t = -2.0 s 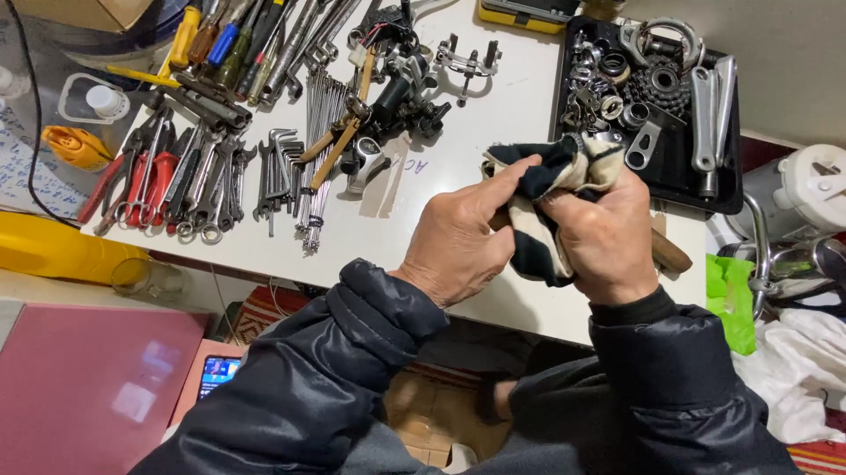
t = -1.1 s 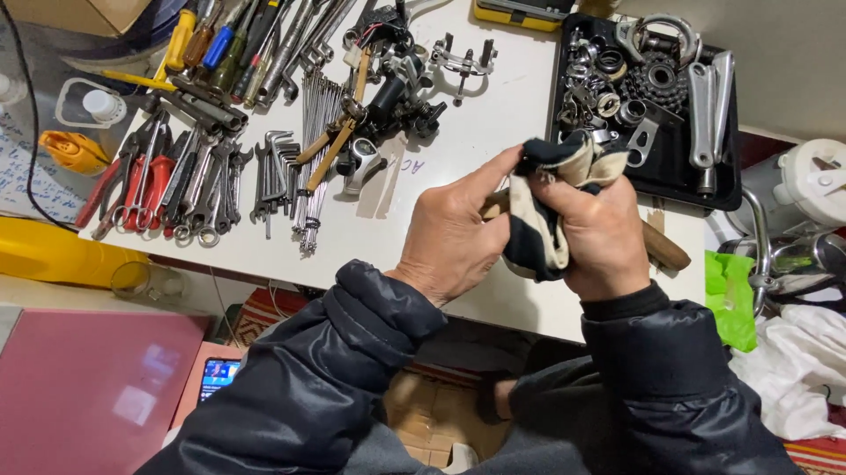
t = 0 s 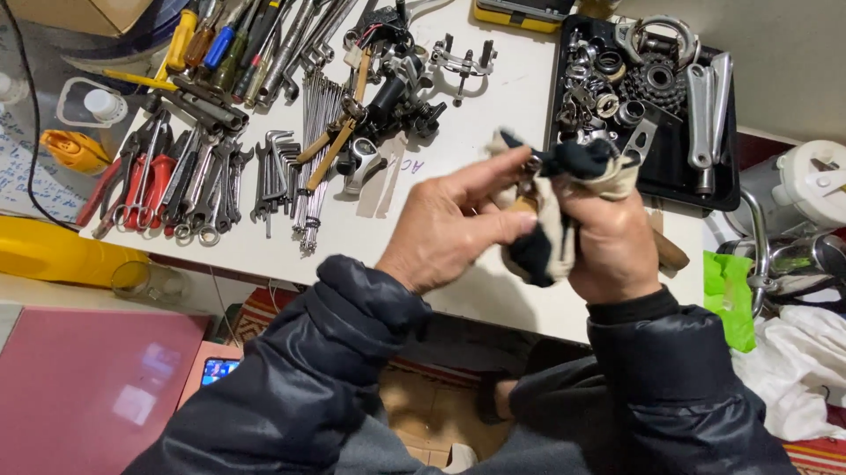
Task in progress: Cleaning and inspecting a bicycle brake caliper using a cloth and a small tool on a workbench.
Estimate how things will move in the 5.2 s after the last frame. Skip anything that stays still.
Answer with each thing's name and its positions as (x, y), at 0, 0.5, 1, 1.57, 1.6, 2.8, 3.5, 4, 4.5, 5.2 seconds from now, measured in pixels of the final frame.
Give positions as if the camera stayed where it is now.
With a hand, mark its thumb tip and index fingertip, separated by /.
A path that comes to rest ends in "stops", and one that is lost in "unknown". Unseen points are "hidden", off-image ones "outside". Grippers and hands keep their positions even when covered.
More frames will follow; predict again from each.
black and cream striped cloth: (560, 198) (574, 203) (574, 179) (564, 197) (568, 197) (578, 179) (559, 185) (559, 201) (523, 205) (532, 210)
gold brake lever with silver clamp: (524, 195) (534, 197) (515, 172) hidden hidden (477, 204) (479, 213) (510, 211) hidden hidden
left hand: (525, 218)/(526, 148) (539, 223)/(537, 150) (519, 194)/(510, 144) (533, 249)/(538, 165) (529, 251)/(542, 168) (491, 168)/(508, 167) (482, 167)/(503, 189) (498, 172)/(503, 213) (496, 188)/(501, 217) (496, 176)/(490, 207)
right hand: (548, 192)/(549, 173) (564, 175)/(560, 153) (589, 156)/(568, 133) (544, 213)/(542, 206) (548, 215)/(546, 213) (597, 169)/(597, 138) (550, 170)/(539, 146) (558, 166)/(559, 129) (518, 216)/(509, 223) (528, 209)/(518, 211)

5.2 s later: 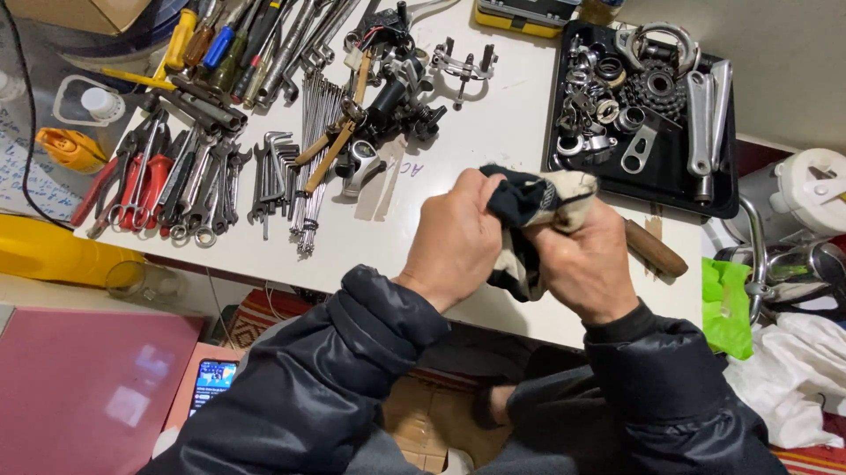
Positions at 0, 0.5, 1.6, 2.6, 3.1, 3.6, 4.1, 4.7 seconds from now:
black and cream striped cloth: (531, 214) (568, 188) (556, 207) (548, 226) (553, 230) (556, 219) (560, 224) (518, 258)
gold brake lever with silver clamp: hidden (460, 183) (478, 219) (488, 219) (505, 224) (518, 213) (475, 200) (505, 206)
left hand: (496, 179)/(490, 210) (448, 148)/(471, 173) (483, 175)/(504, 195) (506, 173)/(511, 204) (513, 179)/(515, 209) (512, 172)/(512, 210) (462, 147)/(488, 164) (501, 211)/(514, 164)
right hand: (527, 212)/(518, 214) (560, 165)/(561, 160) (553, 196)/(568, 170) (536, 200)/(553, 177) (549, 202)/(561, 173) (566, 189)/(570, 153) (577, 187)/(572, 163) (518, 270)/(524, 237)

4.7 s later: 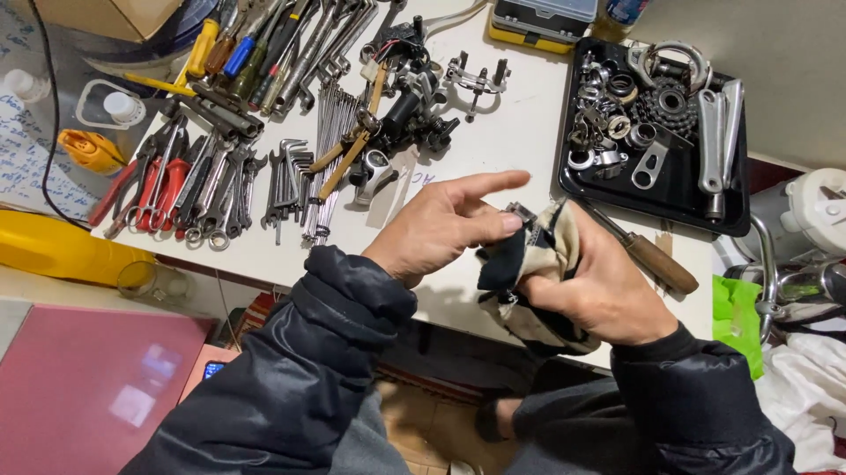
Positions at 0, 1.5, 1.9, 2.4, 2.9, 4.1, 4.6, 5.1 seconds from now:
black and cream striped cloth: (531, 270) (549, 227) (568, 231) (559, 226) (560, 228) (566, 232) (610, 197) (576, 217)
gold brake lever with silver clamp: (520, 218) (516, 186) (526, 195) (520, 181) (524, 181) (533, 181) (535, 195) (532, 212)
left hand: (516, 224)/(530, 177) (520, 245)/(523, 170) (534, 248)/(528, 181) (529, 249)/(531, 177) (531, 247)/(536, 175) (532, 253)/(554, 187) (523, 200)/(548, 203) (542, 213)/(549, 223)
right hand: (530, 282)/(538, 249) (556, 210)/(558, 196) (564, 197)/(562, 171) (545, 203)/(541, 169) (555, 200)/(558, 170) (545, 204)/(548, 170) (649, 159)/(628, 146) (565, 192)/(576, 155)

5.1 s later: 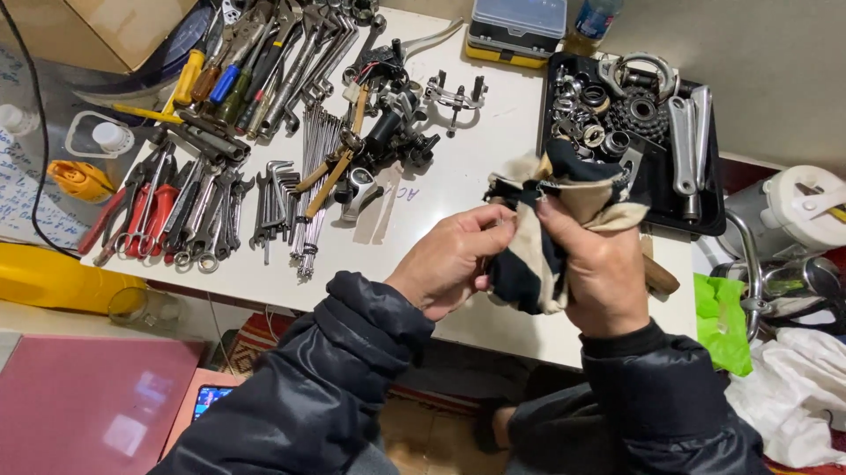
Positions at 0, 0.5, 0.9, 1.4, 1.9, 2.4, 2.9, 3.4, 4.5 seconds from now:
black and cream striped cloth: (549, 224) (566, 210) (529, 220) (561, 213) (580, 183) (499, 217) (562, 168) (552, 203) (519, 220)
gold brake lever with silver clamp: (509, 222) (503, 226) (498, 230) (491, 234) (504, 225) (502, 236) (500, 247) (493, 255) (478, 242)
left hand: (519, 222)/(526, 232) (523, 230)/(539, 220) (498, 225)/(518, 199) (501, 212)/(519, 208) (494, 217)/(514, 206) (481, 240)/(501, 222) (504, 221)/(518, 233) (498, 230)/(515, 235) (493, 201)/(500, 214)
right hand: (537, 201)/(545, 165) (543, 197)/(570, 172) (478, 261)/(533, 201) (520, 212)/(561, 181) (579, 151)/(590, 132) (491, 229)/(498, 195) (553, 172)/(580, 156) (511, 198)/(507, 176) (511, 202)/(506, 181)

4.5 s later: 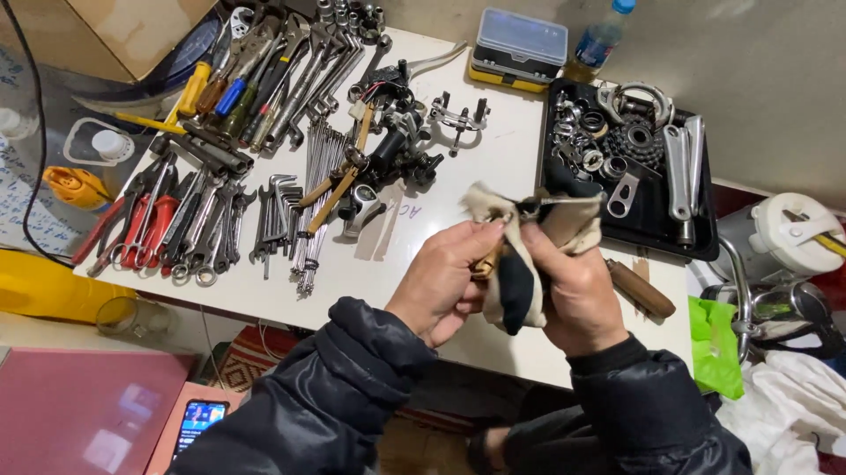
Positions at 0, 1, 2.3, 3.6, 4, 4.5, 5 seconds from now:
black and cream striped cloth: (526, 244) (549, 235) (596, 226) (575, 240) (576, 243) (579, 248) (571, 247)
gold brake lever with silver clamp: (485, 264) (489, 281) (543, 269) (526, 243) (528, 241) stops
left hand: (501, 225)/(507, 237) (509, 241)/(505, 256) (544, 275)/(530, 261) (495, 265)/(521, 211) (507, 259)/(508, 204) (521, 232)/(501, 190) (518, 223)/(527, 260)
right hand: (519, 226)/(514, 206) (534, 210)/(549, 177) (601, 203)/(610, 167) (516, 239)/(532, 199) (543, 231)/(557, 195) stops

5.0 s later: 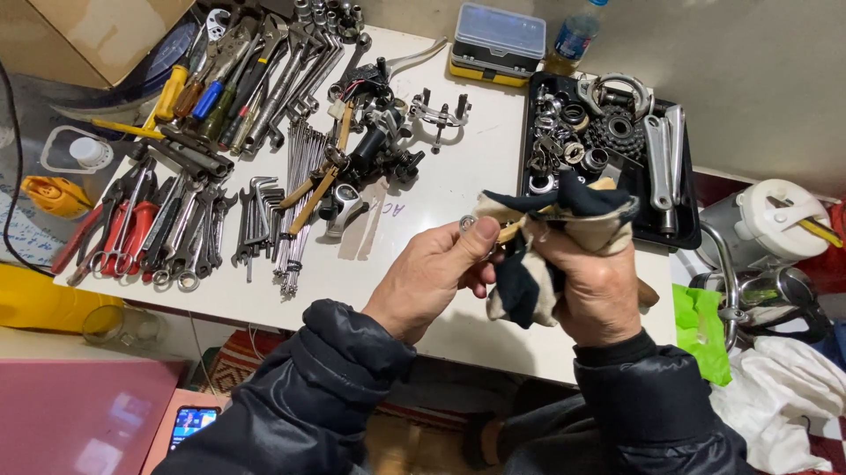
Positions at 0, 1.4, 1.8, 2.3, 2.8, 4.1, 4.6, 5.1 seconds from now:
black and cream striped cloth: (545, 240) (552, 235) (570, 231) (573, 230) (544, 244) (555, 232) (554, 227) (526, 236)
gold brake lever with silver clamp: (508, 232) (503, 235) (511, 235) (513, 236) (501, 241) (500, 260) (494, 250) (475, 185)
left hand: (491, 218)/(503, 255) (531, 268)/(501, 216) (533, 276)/(501, 226) (527, 274)/(499, 225) (533, 271)/(502, 229) (553, 281)/(522, 252) (542, 261)/(509, 236) (464, 190)/(460, 186)
right hand: (513, 231)/(529, 194) (512, 221)/(532, 181) (507, 225)/(527, 188) (563, 193)/(580, 163) (505, 219)/(514, 192) (514, 234)/(523, 189) (522, 205)/(530, 179) (513, 226)/(509, 198)

